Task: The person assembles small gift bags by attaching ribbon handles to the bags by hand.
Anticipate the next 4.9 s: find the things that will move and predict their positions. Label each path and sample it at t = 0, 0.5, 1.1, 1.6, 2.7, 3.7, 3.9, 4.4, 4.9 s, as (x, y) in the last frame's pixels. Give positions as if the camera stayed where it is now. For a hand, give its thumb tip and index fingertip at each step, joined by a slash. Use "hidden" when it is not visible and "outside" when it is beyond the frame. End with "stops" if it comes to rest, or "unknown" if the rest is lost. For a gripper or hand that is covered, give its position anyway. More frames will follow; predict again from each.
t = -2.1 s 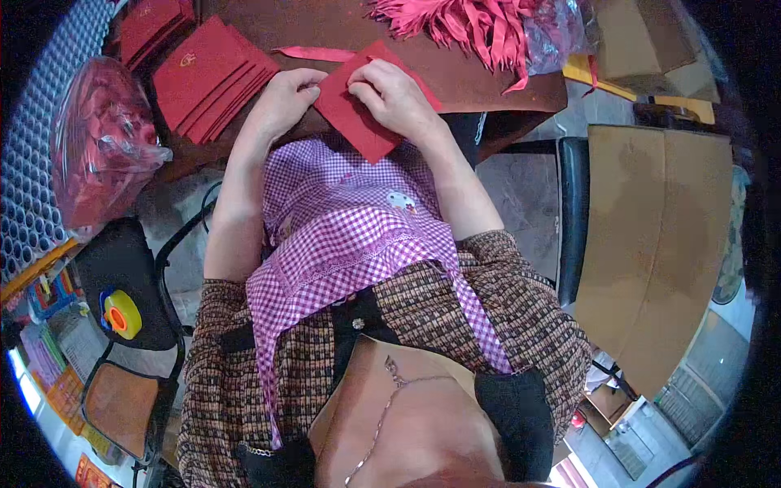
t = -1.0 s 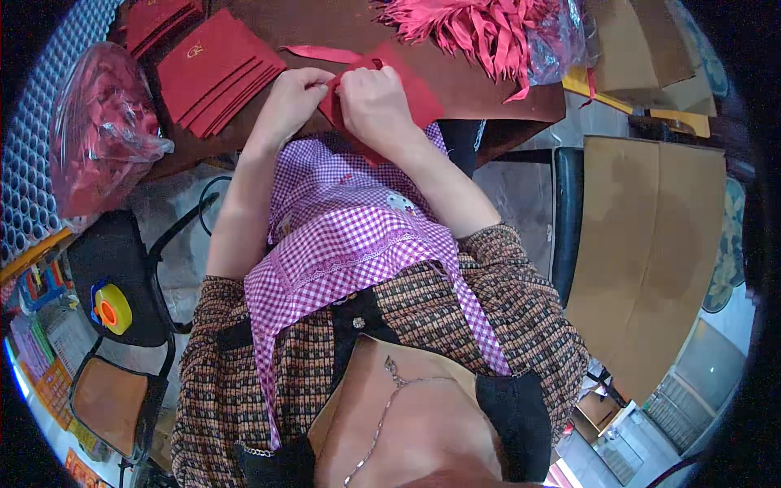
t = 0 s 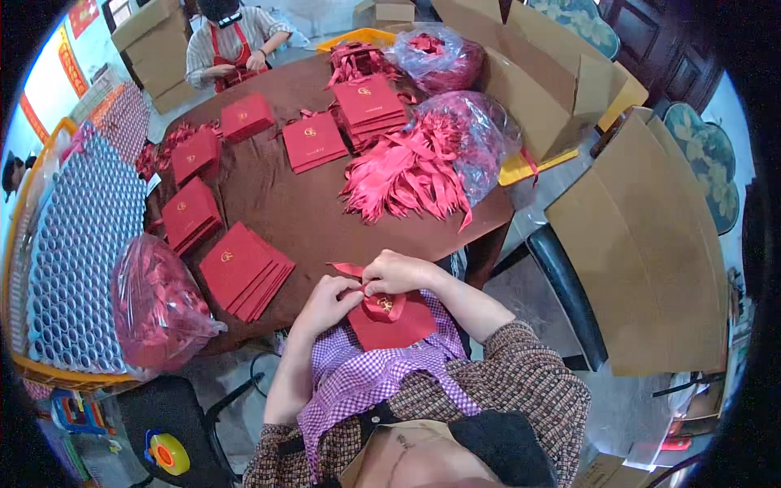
red paper gift bag with gold logo: (390, 317) (397, 315) (401, 315) (402, 318) (401, 321) (405, 323) (406, 326) (387, 302) (365, 270)
red satin ribbon handle: (386, 312) (395, 318) (399, 325) (405, 320) (394, 324) (403, 328) (403, 330) (363, 269) hidden
left hand: (358, 298)/(359, 287) (374, 303)/(368, 287) (373, 312)/(377, 292) (375, 314)/(376, 289) (366, 310)/(364, 295) (366, 305)/(369, 300) (366, 307)/(367, 302) (351, 297)/(348, 293) (320, 266)/(317, 247)
right hand: (370, 293)/(368, 288) (376, 282)/(371, 283) (384, 296)/(377, 301) (379, 294)/(376, 298) (373, 296)/(368, 301) (381, 296)/(371, 300) (376, 298)/(370, 299) (396, 208)/(389, 207) (383, 289)/(369, 257)

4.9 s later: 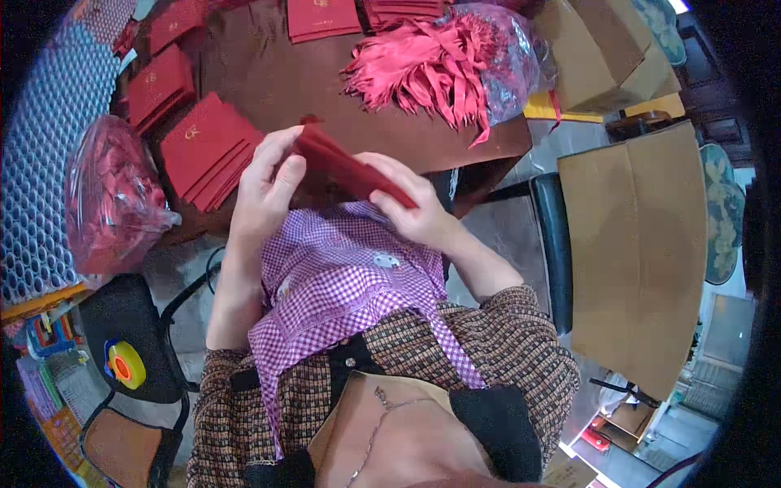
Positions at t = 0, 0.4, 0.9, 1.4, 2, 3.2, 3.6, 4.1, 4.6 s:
red paper gift bag with gold logo: (354, 171) (323, 185) (341, 168) (330, 193) (330, 193) (330, 193) (330, 193) (326, 150) (330, 158)
red satin ribbon handle: hidden hidden hidden (449, 36) hidden (383, 191) (379, 169) hidden hidden
left hand: (301, 158)/(301, 134) (294, 174)/(285, 154) (315, 147)/(307, 136) (306, 54)/(303, 24) unknown
right hand: (373, 198)/(364, 156) (366, 93)/(351, 82) (360, 69)/(360, 63) (465, 17)/(462, 9) (457, 51)/(454, 33) (358, 130)/(354, 119) (353, 122)/(353, 116) (337, 124)/(342, 123) (335, 123)/(343, 122)

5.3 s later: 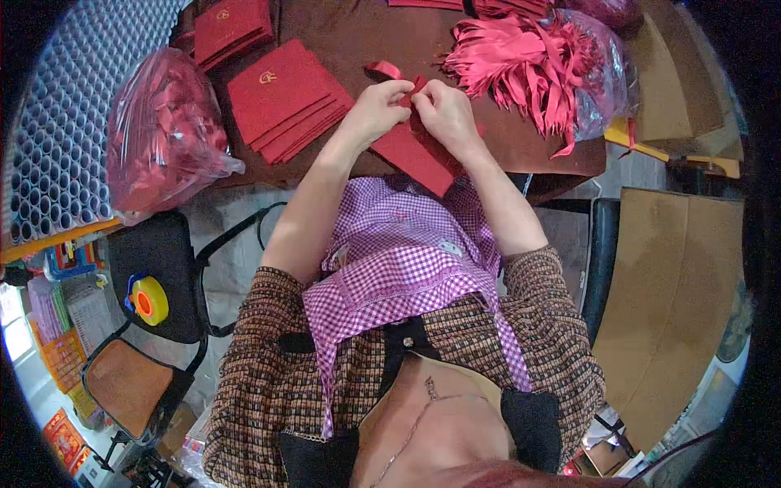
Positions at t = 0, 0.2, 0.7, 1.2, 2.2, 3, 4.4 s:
red paper gift bag with gold logo: (421, 140) (422, 139) (427, 143) (442, 148) (454, 151) stops
red satin ribbon handle: (384, 70) (383, 70) (382, 71) (429, 71) (441, 75) (442, 77) (435, 69)
red satin ribbon handle: (480, 132) (474, 134) (459, 142) (459, 145) (470, 142) (510, 120) (469, 105)
left hand: (408, 112)/(409, 86) (399, 102)/(407, 86) (402, 97)/(406, 93) (394, 76)/(395, 76) (411, 138)/(402, 113) (403, 125)/(397, 114) (409, 121)/(407, 110)
right hand: (418, 96)/(423, 95) (417, 96)/(424, 98) (419, 86)/(412, 78) (458, 95)/(457, 89) (486, 185)/(493, 176) (563, 138)/(565, 135) (434, 128)/(436, 121)

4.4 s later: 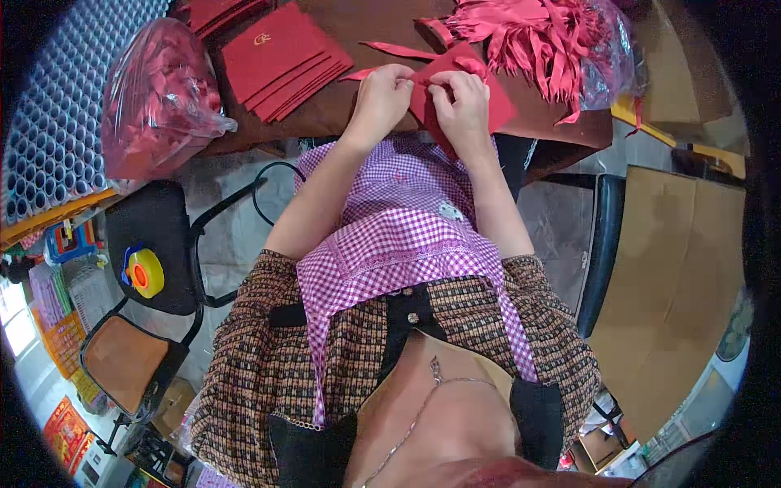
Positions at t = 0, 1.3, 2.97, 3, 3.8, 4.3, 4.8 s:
red paper gift bag with gold logo: (458, 104) (456, 107) (455, 123) (455, 123) (451, 130) (423, 133) (429, 150)
red satin ribbon handle: (436, 30) (433, 32) (451, 46) (451, 46) (458, 58) (471, 77) (473, 89)
red satin ribbon handle: (471, 66) (436, 82) (438, 108) (438, 108) (445, 100) (429, 103) (435, 115)
left hand: (409, 81)/(407, 71) (414, 86)/(414, 76) (422, 90)/(427, 83) (422, 91)/(427, 85) (391, 47)/(394, 50) (363, 48)/(368, 51) (370, 49)/(379, 54)
right hand: (435, 88)/(437, 81) (436, 87)/(439, 76) (441, 103)/(443, 85) (441, 103)/(443, 86) (463, 97)/(448, 89) (467, 149)/(468, 143) (458, 156)/(451, 144)

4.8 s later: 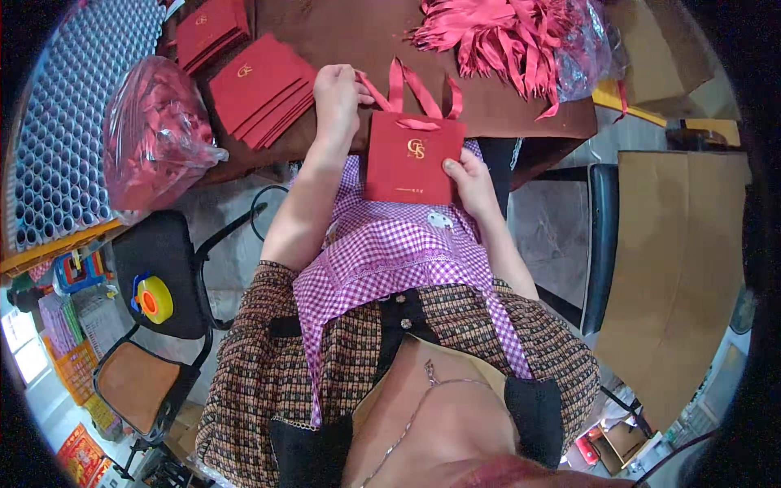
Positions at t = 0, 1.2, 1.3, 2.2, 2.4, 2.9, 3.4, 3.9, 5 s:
red paper gift bag with gold logo: (414, 159) (377, 11) outside outside outside outside outside stops
red paper gift bag with gold logo: (256, 81) (256, 81) (256, 81) (256, 81) (256, 81) (256, 81) (256, 81) (256, 81) (297, 69)
red satin ribbon handle: (419, 124) outside outside outside hidden hidden hidden hidden hidden
left hand: (349, 67)/(359, 71) outside outside outside outside outside outside outside (310, 92)/(267, 82)
right hand: (446, 162)/(439, 151) (470, 52)/(462, 58) (464, 15)/(452, 16) outside outside outside (439, 56)/(429, 38) (433, 35)/(425, 24) (454, 26)/(452, 18)

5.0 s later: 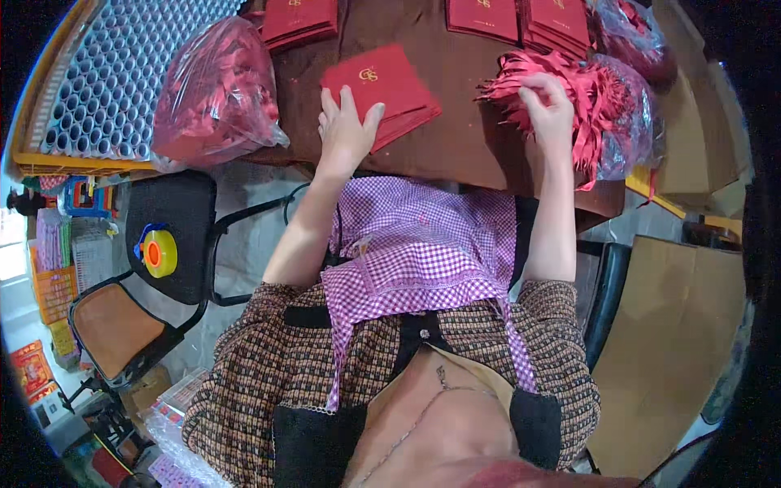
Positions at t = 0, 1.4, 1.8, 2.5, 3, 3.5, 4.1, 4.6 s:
red paper gift bag with gold logo: (376, 85) (402, 86) (486, 165) (479, 176) (476, 176) (474, 178) stops
red satin ribbon handle: (525, 98) (590, 148) (522, 128) (533, 138) stops
left hand: (378, 109)/(340, 86) (390, 48)/(382, 36) (476, 134)/(473, 122) (476, 148)/(480, 135) stops
right hand: (523, 89)/(524, 81) (616, 141)/(619, 126) (520, 142)/(522, 134) (502, 148)/(505, 145) (496, 148)/(501, 147) (491, 149)/(496, 148) stops

